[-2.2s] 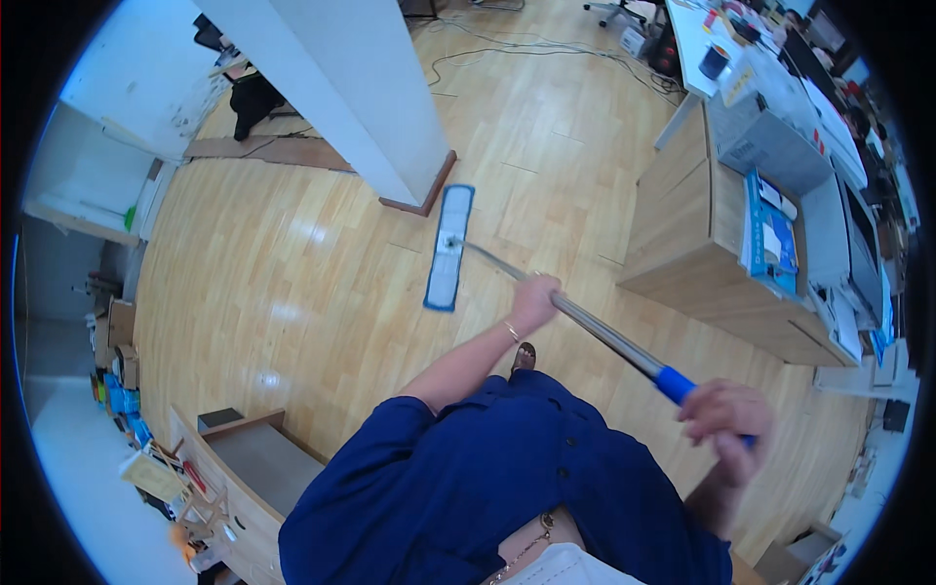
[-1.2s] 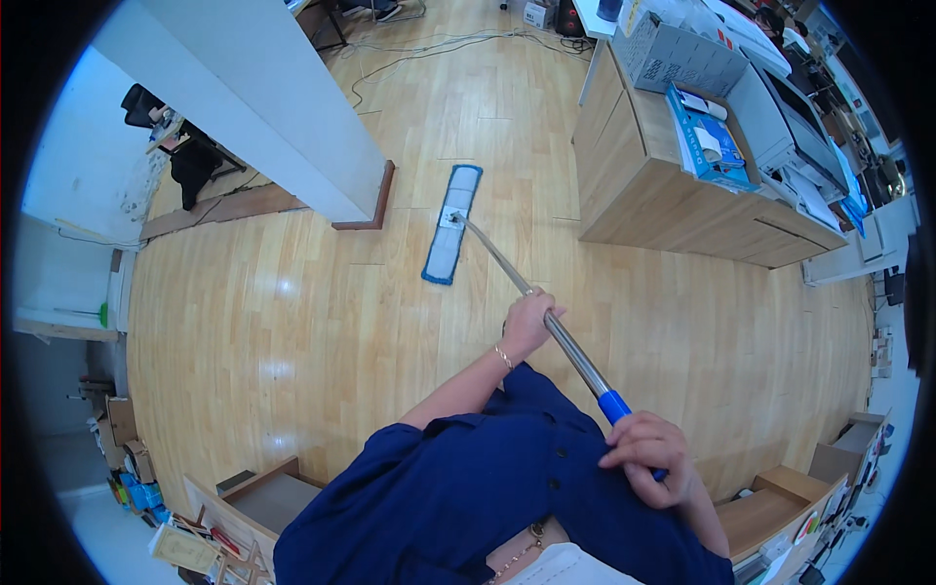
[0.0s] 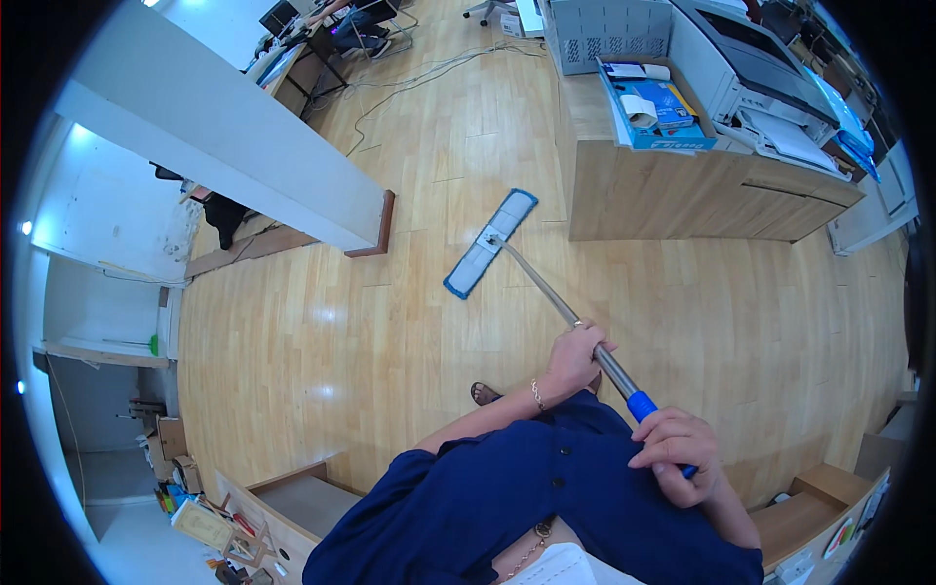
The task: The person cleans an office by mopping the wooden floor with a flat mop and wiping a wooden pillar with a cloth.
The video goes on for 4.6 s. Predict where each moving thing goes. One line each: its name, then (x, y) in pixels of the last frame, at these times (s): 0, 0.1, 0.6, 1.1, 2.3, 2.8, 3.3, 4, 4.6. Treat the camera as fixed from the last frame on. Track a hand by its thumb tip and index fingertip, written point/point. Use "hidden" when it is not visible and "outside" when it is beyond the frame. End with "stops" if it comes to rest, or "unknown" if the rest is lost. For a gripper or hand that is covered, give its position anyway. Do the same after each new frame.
flat mop with metal handle and blue grip: (494, 241) (506, 236) (497, 178) (536, 195) (521, 263) (432, 317) (416, 393) (369, 459) (387, 494)
left hand: (613, 344)/(596, 344) (618, 339)/(602, 339) (566, 307)/(556, 275) (602, 291)/(605, 277) (673, 332)/(670, 330) (575, 335)/(571, 337) (611, 368)/(608, 370) (497, 416)/(494, 419) (538, 438)/(534, 443)
right hand: (660, 463)/(648, 461) (664, 452)/(654, 449) (571, 311)/(564, 308) (687, 354)/(681, 356) (811, 408)/(799, 408) (701, 394)/(688, 399) (768, 398)/(764, 404) (586, 457)/(591, 463) (648, 480)/(653, 481)

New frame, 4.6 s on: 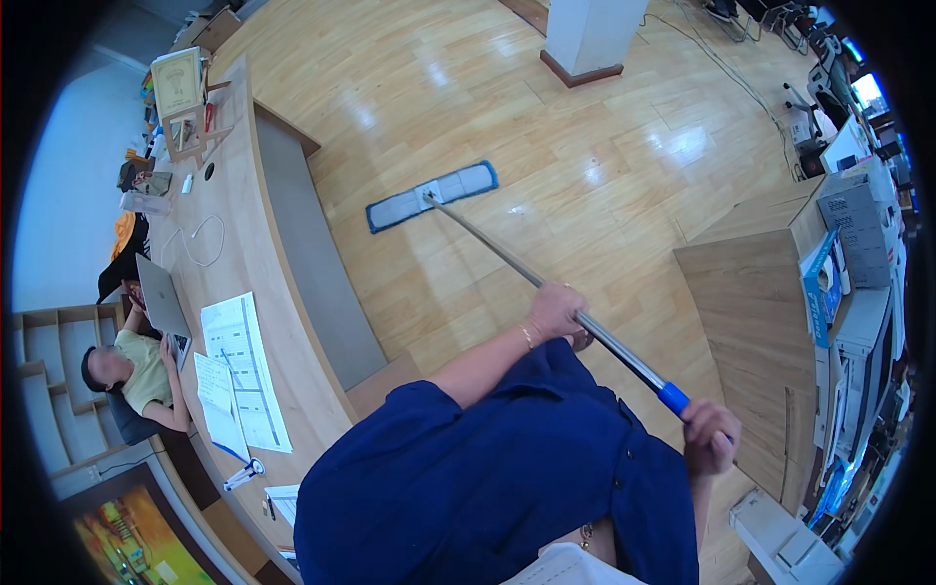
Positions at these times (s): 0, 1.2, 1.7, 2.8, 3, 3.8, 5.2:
flat mop with metal handle and blue grip: (431, 197) (671, 462) (724, 490) (694, 441) (680, 470) (619, 524) outside
left hand: (578, 317)/(573, 315) (647, 446)/(636, 454) (675, 529)/(677, 526) (675, 470)/(675, 469) (693, 513)/(692, 511) (623, 494)/(624, 492) outside
right hand: (715, 434)/(697, 443) outside outside (712, 578)/(704, 579) outside outside outside

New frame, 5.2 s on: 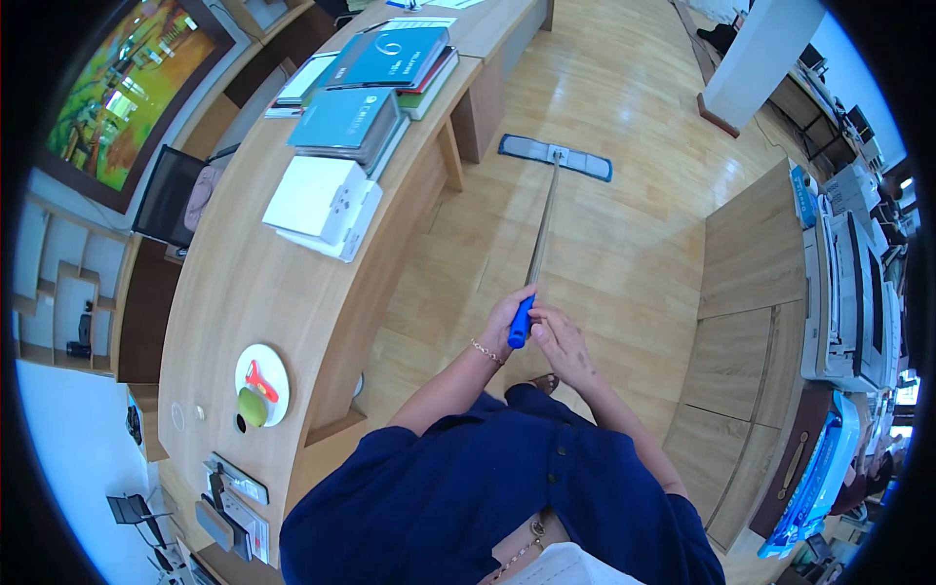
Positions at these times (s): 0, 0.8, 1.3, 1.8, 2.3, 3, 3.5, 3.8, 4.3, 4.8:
flat mop with metal handle and blue grip: (557, 158) (402, 376) (434, 382) (506, 332) (487, 371) (373, 527) (365, 575) (380, 565) (383, 535) (375, 532)
left hand: (530, 284)/(536, 295) (338, 568)/(340, 548) outside (424, 524)/(422, 505) (410, 517)/(408, 501) outside outside outside outside outside
right hand: (532, 334)/(534, 312) (376, 516)/(378, 507) (383, 559)/(382, 551) (484, 556)/(482, 546) (448, 549)/(448, 540) (439, 567)/(448, 565) (445, 573)/(458, 574) (433, 570)/(446, 570) (434, 575)/(447, 574) outside

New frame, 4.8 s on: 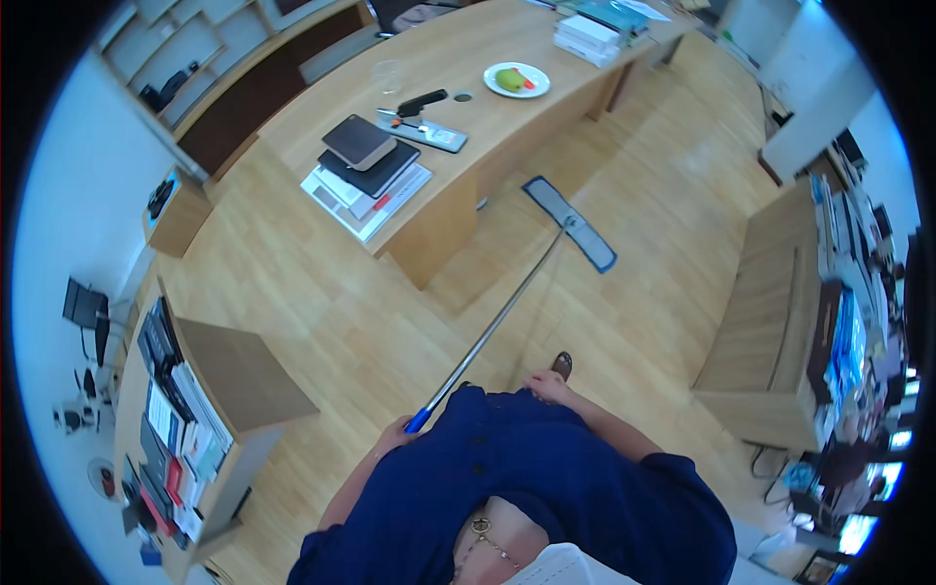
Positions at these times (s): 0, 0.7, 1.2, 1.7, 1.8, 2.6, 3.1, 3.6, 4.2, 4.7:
flat mop with metal handle and blue grip: (569, 224) (533, 274) (561, 240) (648, 171) (657, 163) (630, 203) (612, 268) (649, 265) (659, 229) (679, 223)
left hand: (421, 435)/(415, 423) (319, 508)/(321, 491) (374, 436)/(374, 424) (542, 269)/(538, 264) (574, 242)/(568, 243) (635, 316)/(647, 311) (797, 168)/(819, 140) (833, 168)/(842, 156) (763, 69)/(777, 72) (809, 77)/(822, 88)
right hand: (522, 380)/(526, 391) (416, 423)/(419, 418) (474, 388)/(481, 388) (592, 387)/(589, 393) (600, 388)/(596, 394) (623, 400)/(615, 403) outside/(505, 572) (567, 543)/(548, 531) (620, 441)/(610, 444) (661, 390)/(653, 396)

